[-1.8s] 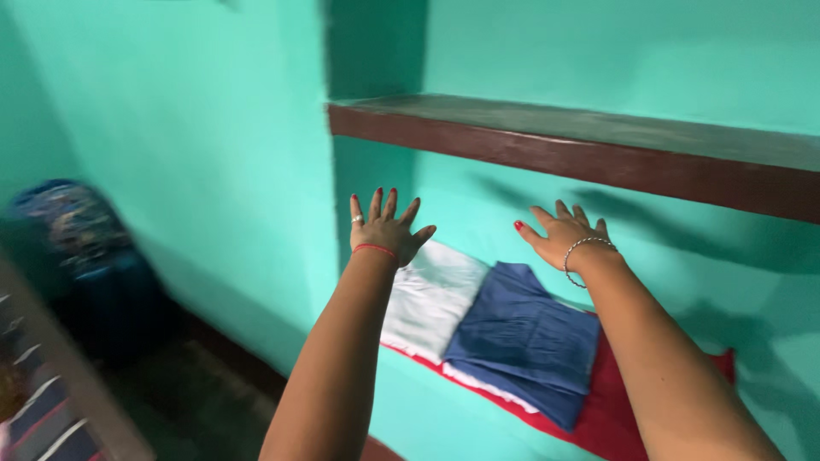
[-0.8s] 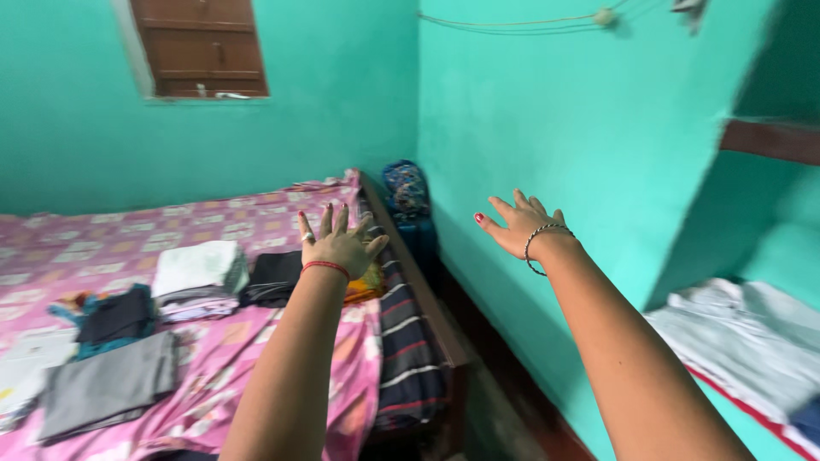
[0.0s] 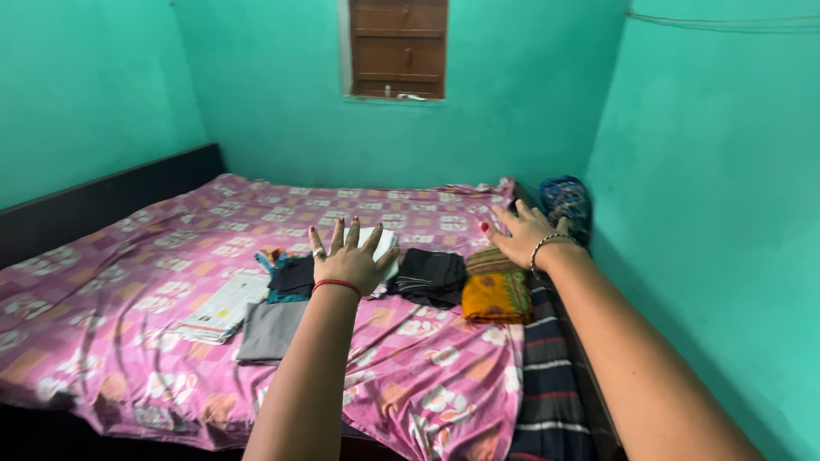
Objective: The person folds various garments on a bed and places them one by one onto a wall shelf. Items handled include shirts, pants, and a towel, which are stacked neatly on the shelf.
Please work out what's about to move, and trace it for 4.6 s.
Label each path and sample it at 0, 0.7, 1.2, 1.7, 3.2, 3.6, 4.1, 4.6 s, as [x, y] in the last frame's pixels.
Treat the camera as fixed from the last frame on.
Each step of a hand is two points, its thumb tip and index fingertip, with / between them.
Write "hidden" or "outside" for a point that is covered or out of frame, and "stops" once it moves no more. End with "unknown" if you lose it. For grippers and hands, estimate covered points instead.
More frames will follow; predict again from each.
folded grey trousers: [272, 333] [272, 333] [272, 333] [272, 333] [288, 316] [285, 313] [275, 308] [285, 253]
left hand: [397, 251]/[379, 224] [234, 223]/[222, 200] [207, 232]/[193, 214] [215, 273]/[203, 262] [263, 306]/[252, 314] [269, 304]/[255, 309] [257, 302]/[253, 289] [263, 245]/[264, 234]
right hand: [486, 232]/[497, 206] [338, 209]/[354, 188] [306, 224]/[319, 205] [316, 256]/[324, 239] [289, 336]/[328, 312] [289, 327]/[326, 303] [292, 306]/[311, 299] [305, 248]/[316, 237]

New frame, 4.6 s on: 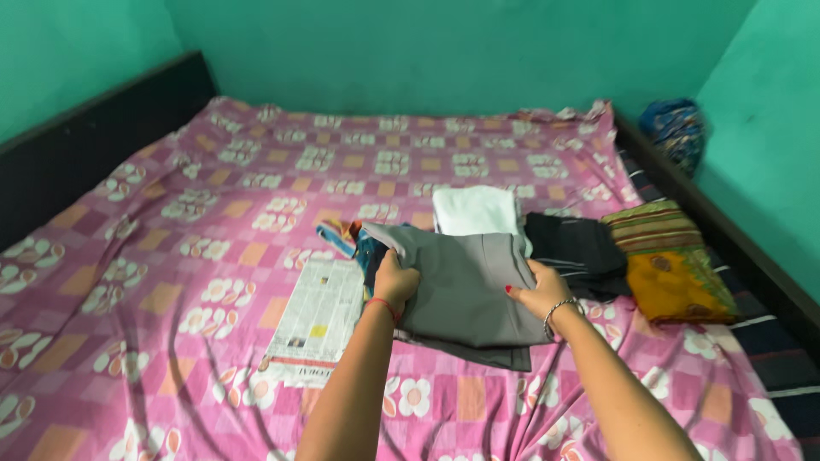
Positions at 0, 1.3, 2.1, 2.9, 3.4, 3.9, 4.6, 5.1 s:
folded grey trousers: [461, 292] outside hidden hidden hidden hidden hidden hidden
left hand: [414, 274]/[401, 249] outside unknown
right hand: [507, 289]/[513, 265] outside unknown

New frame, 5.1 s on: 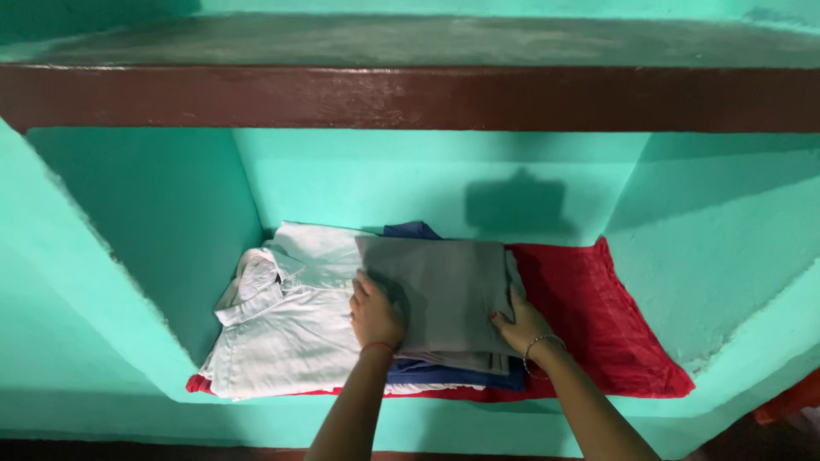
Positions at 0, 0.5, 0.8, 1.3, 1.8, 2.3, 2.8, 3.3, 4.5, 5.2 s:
left hand: [399, 303]/[357, 268] [441, 311]/[421, 284] [446, 316]/[421, 285] [438, 327]/[422, 303] [423, 305]/[409, 272] [387, 273]/[370, 236] [255, 304]/[213, 256] outside unknown
right hand: [494, 312]/[510, 281] [455, 325]/[467, 295] [454, 327]/[465, 296] [458, 324]/[465, 295] [475, 314]/[494, 283] [451, 264]/[472, 225] [401, 251]/[409, 200] [53, 446]/[60, 352] unknown

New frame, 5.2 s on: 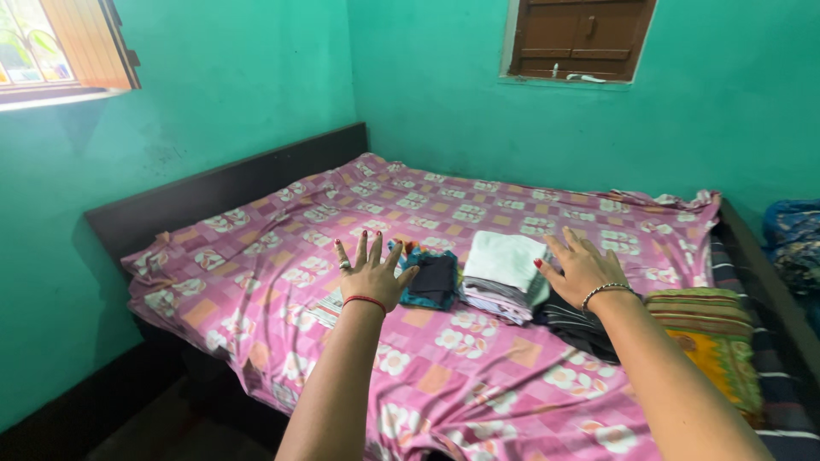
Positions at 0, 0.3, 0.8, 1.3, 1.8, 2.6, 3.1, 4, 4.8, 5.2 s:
small folded black garment: [432, 274] [432, 274] [432, 274] [432, 274] [432, 274] [430, 271] [448, 247] [578, 216] outside outside
left hand: [415, 269]/[398, 240] [375, 247]/[363, 225] [396, 237]/[388, 219] [418, 246]/[410, 236] [419, 268]/[413, 261] [421, 268]/[417, 263] [433, 233]/[435, 228] [556, 196]/[567, 190] outside outside
right hand: [539, 265]/[548, 234] [491, 247]/[502, 221] [493, 239]/[502, 219] [486, 244]/[491, 222] [444, 263]/[446, 251] [436, 272]/[440, 261] [456, 243]/[462, 241] [595, 202]/[603, 200] outside outside

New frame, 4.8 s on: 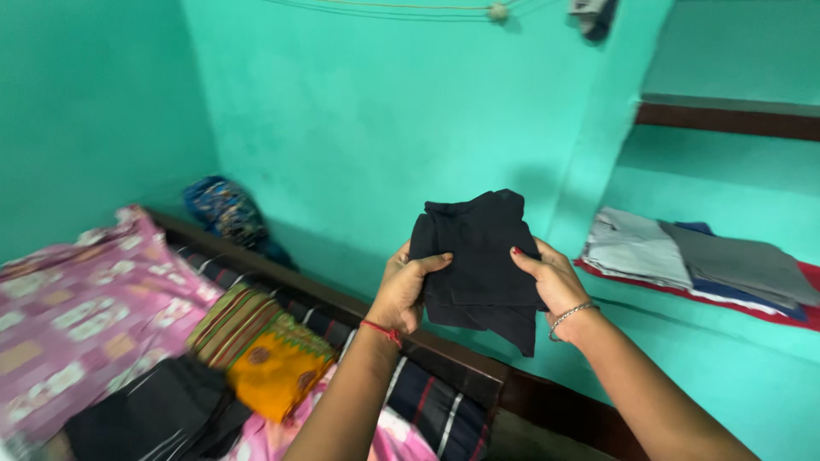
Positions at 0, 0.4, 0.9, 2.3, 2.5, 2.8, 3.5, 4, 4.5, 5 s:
small folded black garment: [478, 269] [584, 267] [798, 274] outside outside outside outside stops
left hand: [449, 258]/[445, 237] [553, 251]/[554, 233] [762, 254]/[763, 231] outside outside outside outside outside outside [804, 224]/[777, 204]
right hand: [512, 250]/[502, 241] [625, 253]/[614, 242] outside outside outside outside outside outside outside outside/[818, 221]

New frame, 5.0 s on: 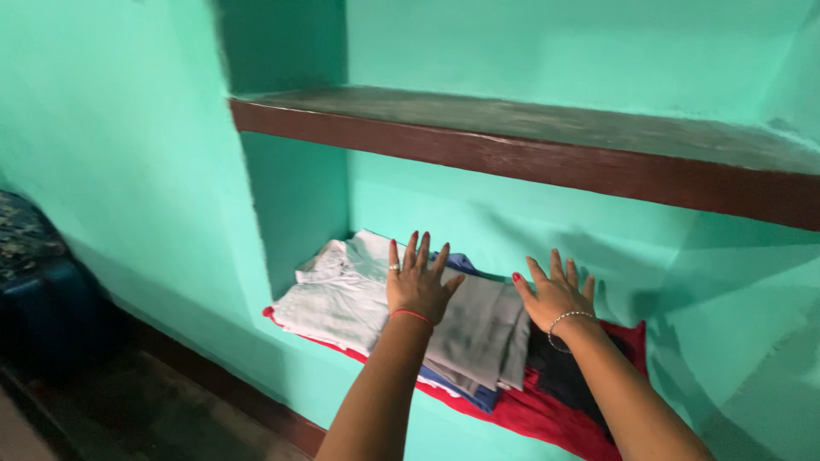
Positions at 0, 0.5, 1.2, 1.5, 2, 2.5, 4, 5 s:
left hand: [462, 276]/[446, 242] [252, 266]/[236, 228] outside outside unknown
right hand: [516, 279]/[530, 258] [332, 257]/[351, 224] outside outside outside unknown

